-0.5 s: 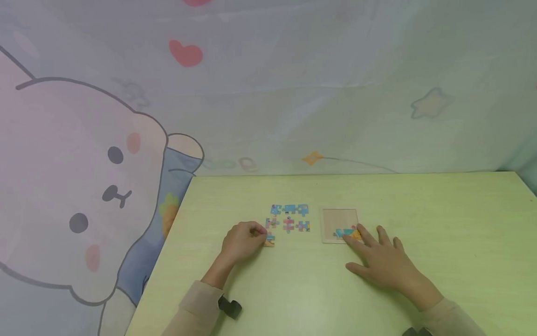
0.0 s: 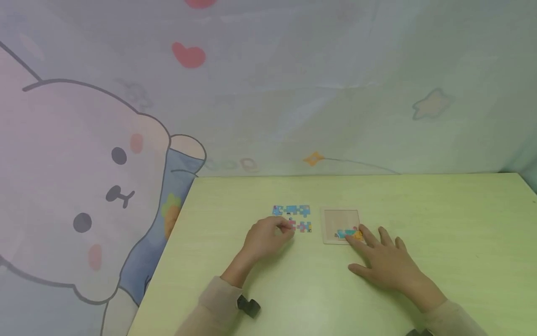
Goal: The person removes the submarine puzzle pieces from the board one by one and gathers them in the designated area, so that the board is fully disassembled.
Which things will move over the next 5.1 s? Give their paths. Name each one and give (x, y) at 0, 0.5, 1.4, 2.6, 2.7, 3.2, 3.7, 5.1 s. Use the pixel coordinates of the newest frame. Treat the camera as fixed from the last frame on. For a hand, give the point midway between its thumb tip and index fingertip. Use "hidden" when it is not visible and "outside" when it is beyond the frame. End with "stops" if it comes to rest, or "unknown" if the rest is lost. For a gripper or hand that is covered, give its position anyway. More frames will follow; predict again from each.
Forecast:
turquoise edge puzzle piece: (343, 234) (343, 234) (343, 234) (347, 233) (345, 232) (317, 239) (290, 242) (287, 242)
left hand: (289, 227) (325, 229) (333, 233) (334, 230) (333, 229) (306, 234) (281, 235) (328, 227)

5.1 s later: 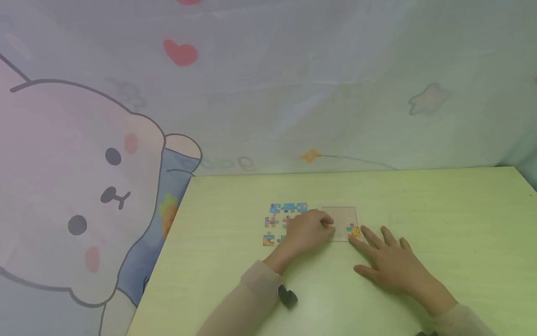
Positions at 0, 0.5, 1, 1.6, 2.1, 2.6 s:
yellow-orange corner puzzle piece: (354, 231) (354, 231) (355, 231) (356, 231) (339, 229) (303, 240)
left hand: (326, 223) (341, 226) (343, 227) (343, 224) (327, 222) (296, 230)

